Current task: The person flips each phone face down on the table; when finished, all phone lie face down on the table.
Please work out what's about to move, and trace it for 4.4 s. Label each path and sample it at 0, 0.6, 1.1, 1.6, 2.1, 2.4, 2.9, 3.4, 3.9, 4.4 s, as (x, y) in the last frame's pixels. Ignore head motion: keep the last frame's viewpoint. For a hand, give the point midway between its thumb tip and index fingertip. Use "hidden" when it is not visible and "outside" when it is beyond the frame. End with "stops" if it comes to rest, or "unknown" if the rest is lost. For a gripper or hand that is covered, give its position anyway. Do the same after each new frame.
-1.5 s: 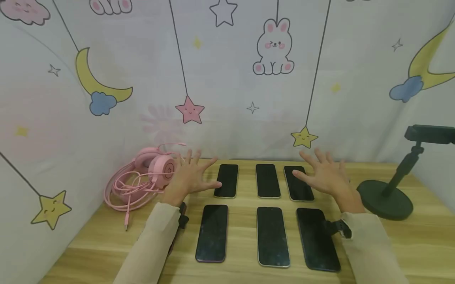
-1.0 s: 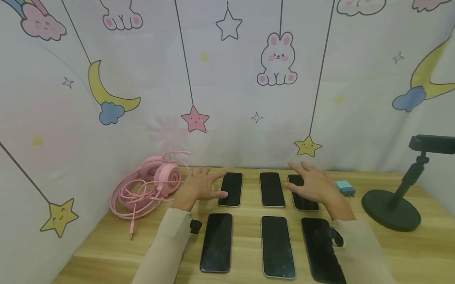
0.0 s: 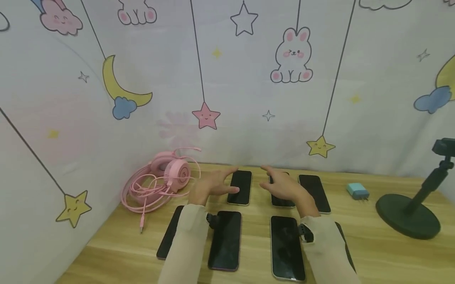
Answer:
left hand: (235, 178) (239, 183) (241, 190) (241, 190) (242, 189) (249, 186) (248, 181) (248, 177) (246, 176) (240, 176)
right hand: (256, 173) (249, 182) (244, 186) (244, 186) (248, 179) (252, 175) (251, 171) (250, 168) (248, 169) (245, 175)

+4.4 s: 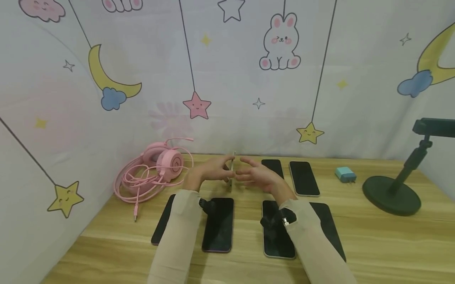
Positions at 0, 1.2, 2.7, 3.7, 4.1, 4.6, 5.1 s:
left hand: (232, 165) (220, 171) (221, 174) (230, 174) (238, 174) (246, 174) (258, 176)
right hand: (237, 164) (235, 169) (234, 174) (243, 172) (257, 171) (273, 173) (279, 172)

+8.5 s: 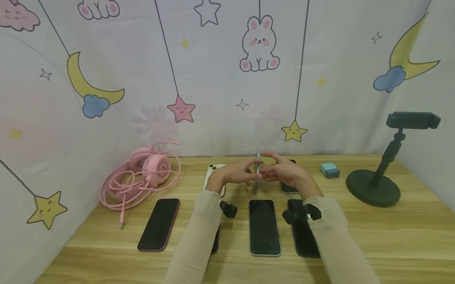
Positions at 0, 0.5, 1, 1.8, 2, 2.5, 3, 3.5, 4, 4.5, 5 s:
left hand: (258, 168) (254, 168) (248, 168) (246, 176) (247, 177) (246, 180) (246, 181) (249, 182) (257, 182) (272, 181) (279, 183)
right hand: (258, 159) (257, 163) (255, 168) (260, 169) (261, 169) (262, 168) (261, 174) (262, 174) (273, 171) (286, 173) (294, 173)

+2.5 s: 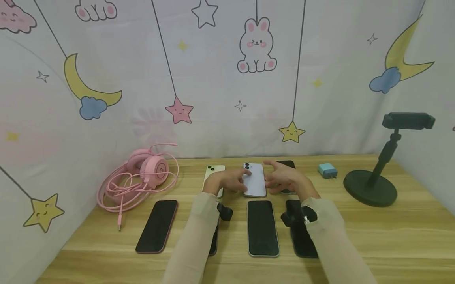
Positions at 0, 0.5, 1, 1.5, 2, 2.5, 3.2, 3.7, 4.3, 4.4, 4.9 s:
left hand: (245, 181) (245, 182) (247, 183) (255, 183) (271, 182) (277, 183) (279, 183) (283, 181) (285, 170) (285, 169) (282, 164)
right hand: (260, 169) (259, 175) (260, 174) (271, 172) (284, 173) (292, 174) (292, 171) (293, 161) (288, 162) (286, 162) (282, 164)

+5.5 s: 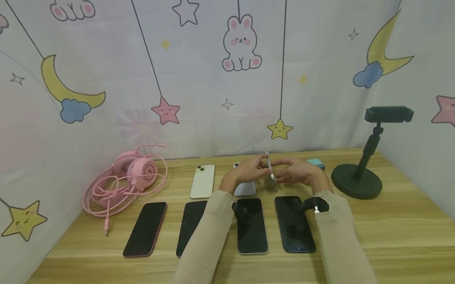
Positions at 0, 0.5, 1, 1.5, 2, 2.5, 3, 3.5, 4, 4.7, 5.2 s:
lavender smartphone: (272, 170) (273, 171) (276, 172) (279, 174) stops
left hand: (266, 162) (263, 166) (266, 171) (266, 178) (264, 179) (267, 174) (267, 175) (267, 174) (262, 170) (236, 174) (208, 180)
right hand: (269, 169) (272, 169) (278, 169) (281, 168) (282, 168) (283, 168) (284, 167) (281, 166) (277, 162) (253, 165) (228, 175)

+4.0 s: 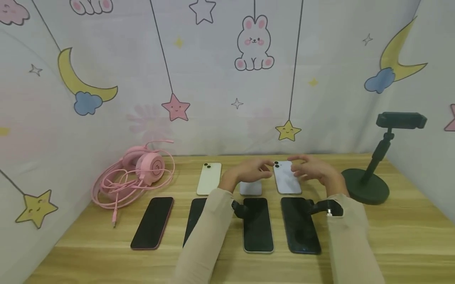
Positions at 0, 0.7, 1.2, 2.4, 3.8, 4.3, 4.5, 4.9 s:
left hand: (269, 170) (244, 173) (216, 178) (165, 197) (154, 203) (158, 204) (160, 204) (162, 201)
right hand: (284, 163) (261, 165) (235, 173) (175, 197) (160, 209) (161, 206) (163, 205) (164, 200)

